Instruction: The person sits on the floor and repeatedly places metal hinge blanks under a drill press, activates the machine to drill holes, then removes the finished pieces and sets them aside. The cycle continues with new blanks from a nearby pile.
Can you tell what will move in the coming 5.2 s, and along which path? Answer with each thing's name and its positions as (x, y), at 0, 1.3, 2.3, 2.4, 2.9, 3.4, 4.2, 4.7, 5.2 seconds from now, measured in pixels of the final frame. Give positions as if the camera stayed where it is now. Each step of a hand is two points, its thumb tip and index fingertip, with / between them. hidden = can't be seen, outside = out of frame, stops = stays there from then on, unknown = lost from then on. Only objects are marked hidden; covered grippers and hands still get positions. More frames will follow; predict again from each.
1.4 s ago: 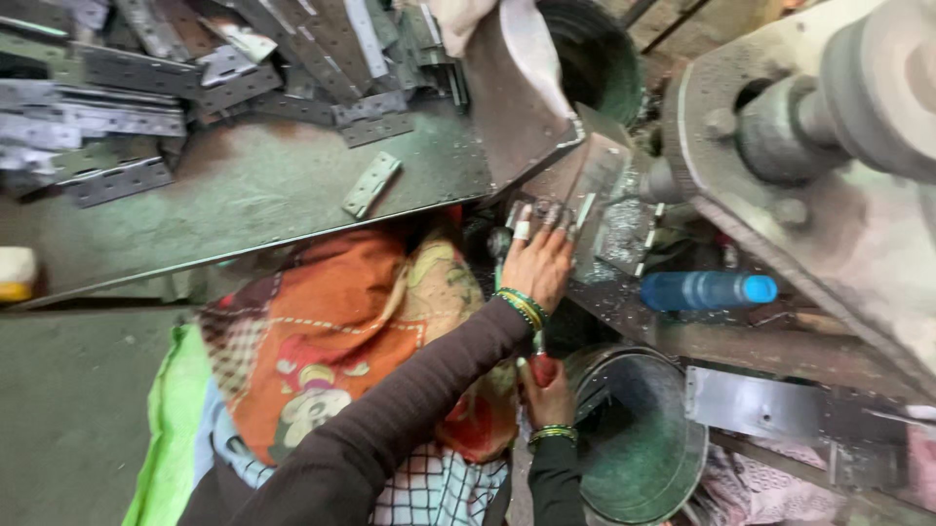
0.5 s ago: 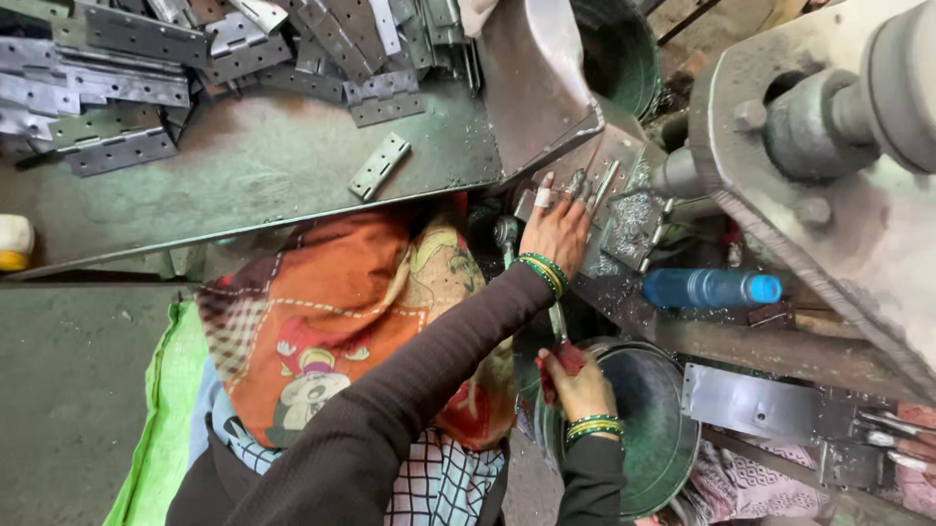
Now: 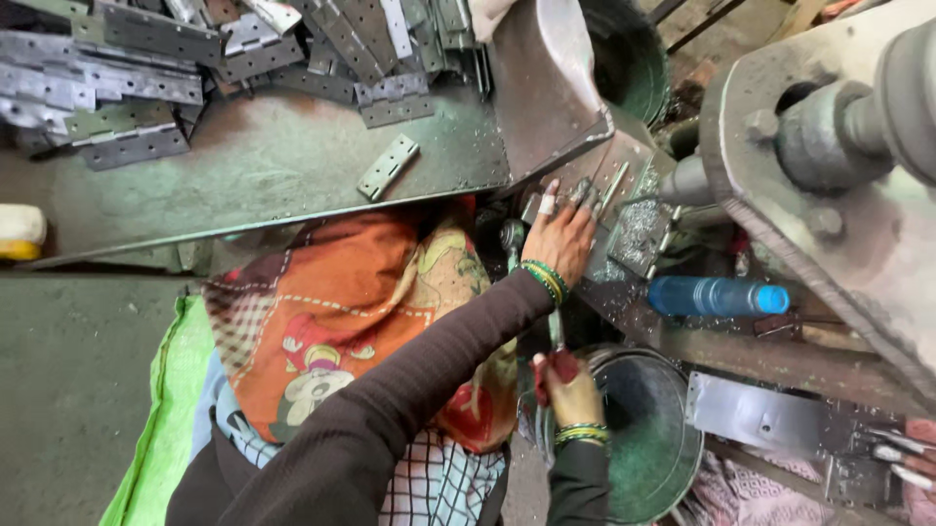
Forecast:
steel hinge: (600, 191) (615, 167) hidden hidden hidden hidden hidden hidden hidden
steel hinge: (389, 167) (389, 167) (390, 154) (389, 155) (585, 248) (563, 208) (583, 210) (586, 207) (597, 193)
left hand: (584, 238)/(587, 218) (593, 233)/(598, 199) (392, 171)/(383, 140) (391, 169)/(383, 142) (568, 240)/(584, 234) (583, 258)/(589, 216) (584, 254)/(589, 222) (578, 246)/(585, 226) (580, 235)/(593, 211)
right hand: (536, 355)/(539, 373) (540, 365)/(558, 371) (535, 359)/(554, 370) (533, 357)/(551, 368) (534, 360)/(545, 369) (549, 360)/(554, 367) (554, 366)/(576, 375) (544, 361)/(542, 372) (530, 357)/(549, 354)

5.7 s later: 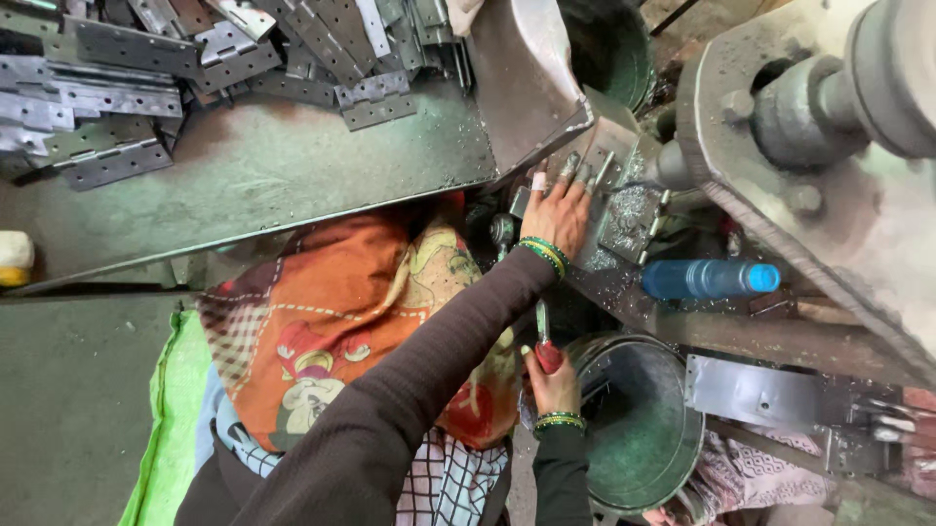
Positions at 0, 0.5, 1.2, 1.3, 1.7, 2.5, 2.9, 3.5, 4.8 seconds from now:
steel hinge: (591, 177) (594, 169) (605, 160) (605, 163) (564, 235) (593, 225) (575, 198) (572, 201) (582, 185)
left hand: (576, 210)/(583, 187) (579, 209)/(585, 188) (591, 182)/(603, 158) (590, 185)/(600, 157) (554, 266)/(575, 242) (578, 262)/(590, 237) (571, 242)/(582, 203) (567, 236)/(578, 207) (572, 229)/(577, 208)
right hand: (524, 345)/(545, 348) (521, 347)/(542, 352) (524, 349)/(542, 350) (538, 357)/(554, 365) (545, 351)/(567, 362) (535, 346)/(540, 365) (544, 351)/(570, 354) (540, 353)/(560, 361) (529, 348)/(553, 347)

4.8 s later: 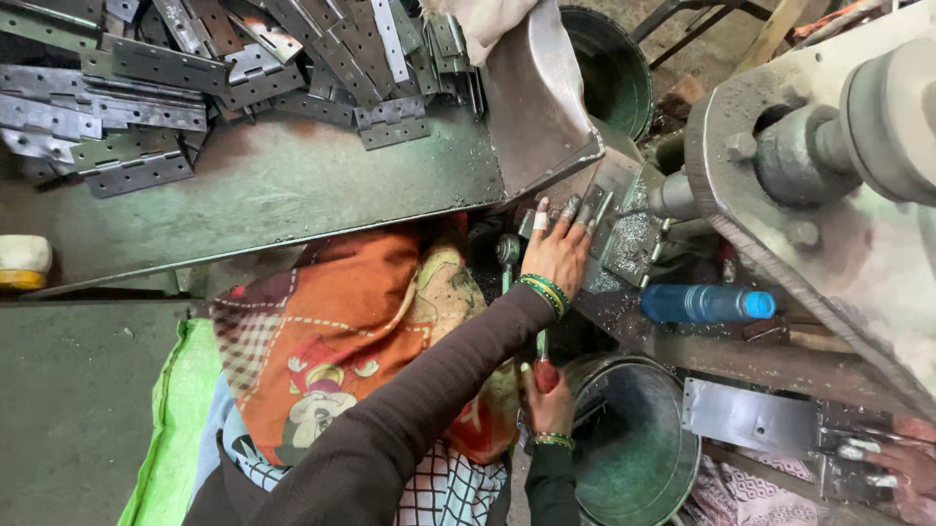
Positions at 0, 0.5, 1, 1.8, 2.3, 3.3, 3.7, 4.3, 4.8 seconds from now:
metal crank lever with red grip: (543, 343) (555, 337) (562, 333) (552, 338) (550, 322) (553, 320) (552, 325) (547, 338) (567, 335)
steel hinge: (588, 210) (596, 196) (603, 191) hidden hidden hidden hidden hidden hidden
steel hinge: hidden hidden hidden hidden hidden hidden (266, 140) (584, 250) (564, 232)
left hand: (577, 251)/(583, 232) (583, 238)/(591, 211) (584, 238)/(595, 209) (585, 245)/(592, 211) (226, 166)/(193, 104) (241, 156)/(161, 103) (273, 160)/(252, 126) (566, 283)/(592, 255) (572, 276)/(581, 239)
right hand: (530, 367)/(553, 366) (544, 374)/(564, 378) (552, 374)/(578, 382) (536, 365)/(556, 373) (537, 363)/(538, 376) (528, 353)/(533, 359) (541, 365)/(550, 376) (535, 372)/(546, 379) (559, 368)/(590, 372)

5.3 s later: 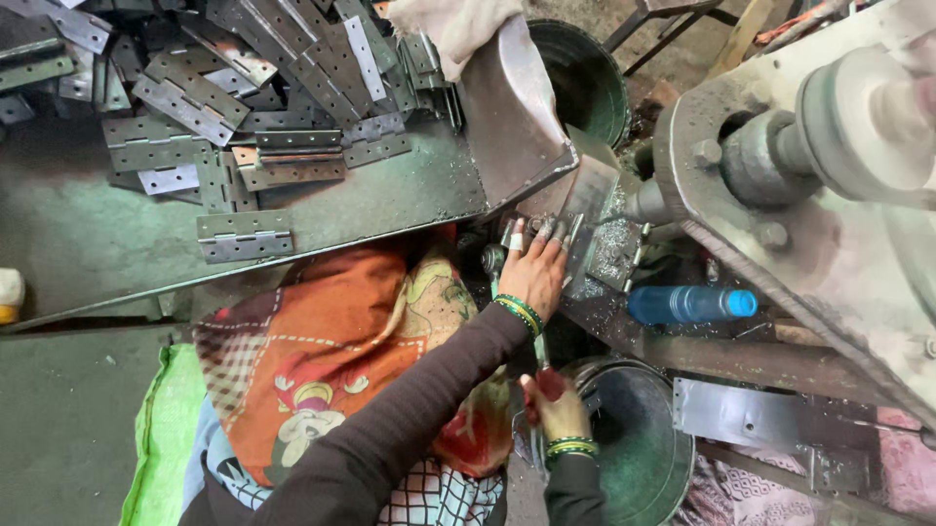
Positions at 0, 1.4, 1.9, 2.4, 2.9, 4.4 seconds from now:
steel hinge: (556, 237) (574, 209) (574, 207) (574, 206) (577, 204) (586, 194)
left hand: (558, 270)/(564, 240) (568, 245)/(574, 222) (569, 241)/(574, 217) (566, 245)/(568, 222) (571, 244)/(575, 218) (573, 234)/(577, 206)
right hand: (522, 373)/(533, 382) (536, 380)/(559, 379) (539, 383)/(568, 383) (536, 377)/(535, 392) (520, 377)/(536, 375) (536, 381)/(558, 385)

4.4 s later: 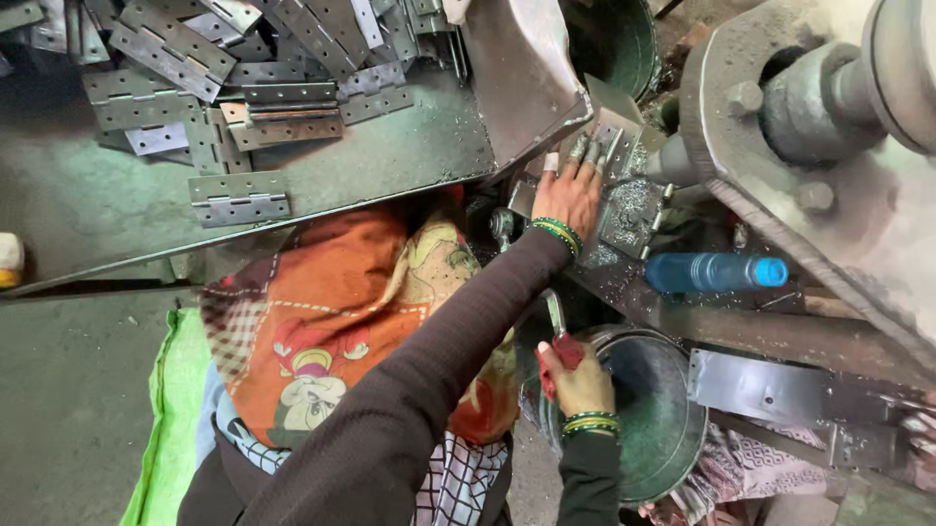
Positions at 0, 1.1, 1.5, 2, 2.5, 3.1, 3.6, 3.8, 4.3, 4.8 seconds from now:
steel hinge: (604, 152) (603, 158) (575, 235) (603, 213) (572, 199) (575, 204) (579, 192) (585, 182) (591, 172) (594, 163)
left hand: (589, 197)/(595, 165) (593, 198)/(600, 157) (551, 261)/(571, 236) (609, 256)/(610, 224) (572, 247)/(572, 212) (573, 244)/(575, 213) (569, 236)/(576, 210) (576, 219)/(584, 188) (579, 215)/(584, 195) (583, 205)/(590, 175)
right hand: (545, 350)/(568, 354) (545, 352)/(567, 355) (546, 346)/(572, 348) (544, 347)/(575, 348) (557, 344)/(589, 348) (555, 350)/(582, 351) (534, 347)/(544, 360) (553, 348)/(583, 351) (562, 343)/(592, 343) (541, 346)/(552, 349)

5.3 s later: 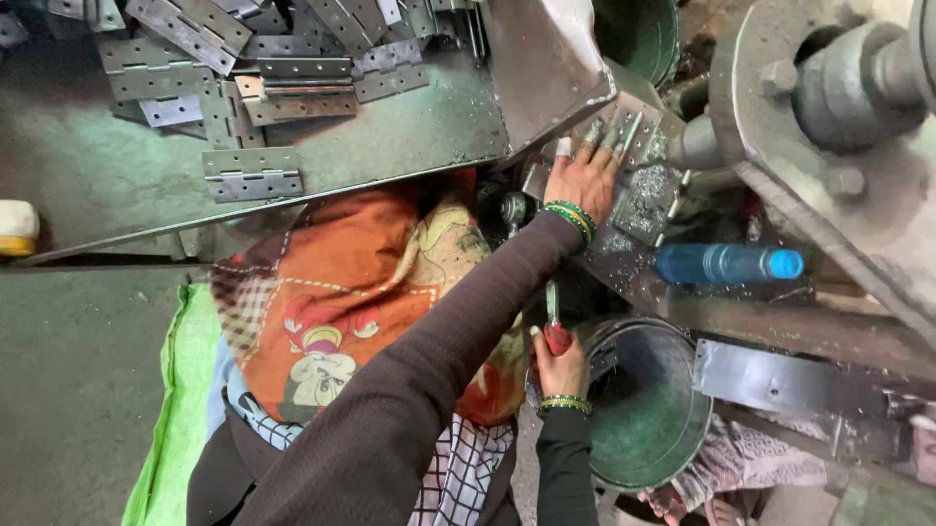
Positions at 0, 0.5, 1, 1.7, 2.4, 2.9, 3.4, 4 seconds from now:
metal crank lever with red grip: (551, 302) (555, 303) (568, 296) (560, 283) (560, 286) (559, 302) stops
steel hinge: (252, 174) (252, 174) (252, 174) (252, 174) (381, 169) (581, 206) (588, 182) (586, 184)
left hand: (605, 179)/(616, 152) (597, 185)/(603, 162) (602, 187)/(608, 155) (267, 165)/(167, 110) (390, 169)/(369, 155) (581, 261)/(594, 228) (593, 243)/(598, 188) (583, 227)/(590, 194)
right hand: (531, 331)/(553, 339) (542, 332)/(566, 337) (556, 338)/(582, 347) (529, 292)/(550, 299) (539, 315)/(556, 318) (545, 337)/(573, 338) (557, 336)/(578, 339) (550, 334)/(566, 338)

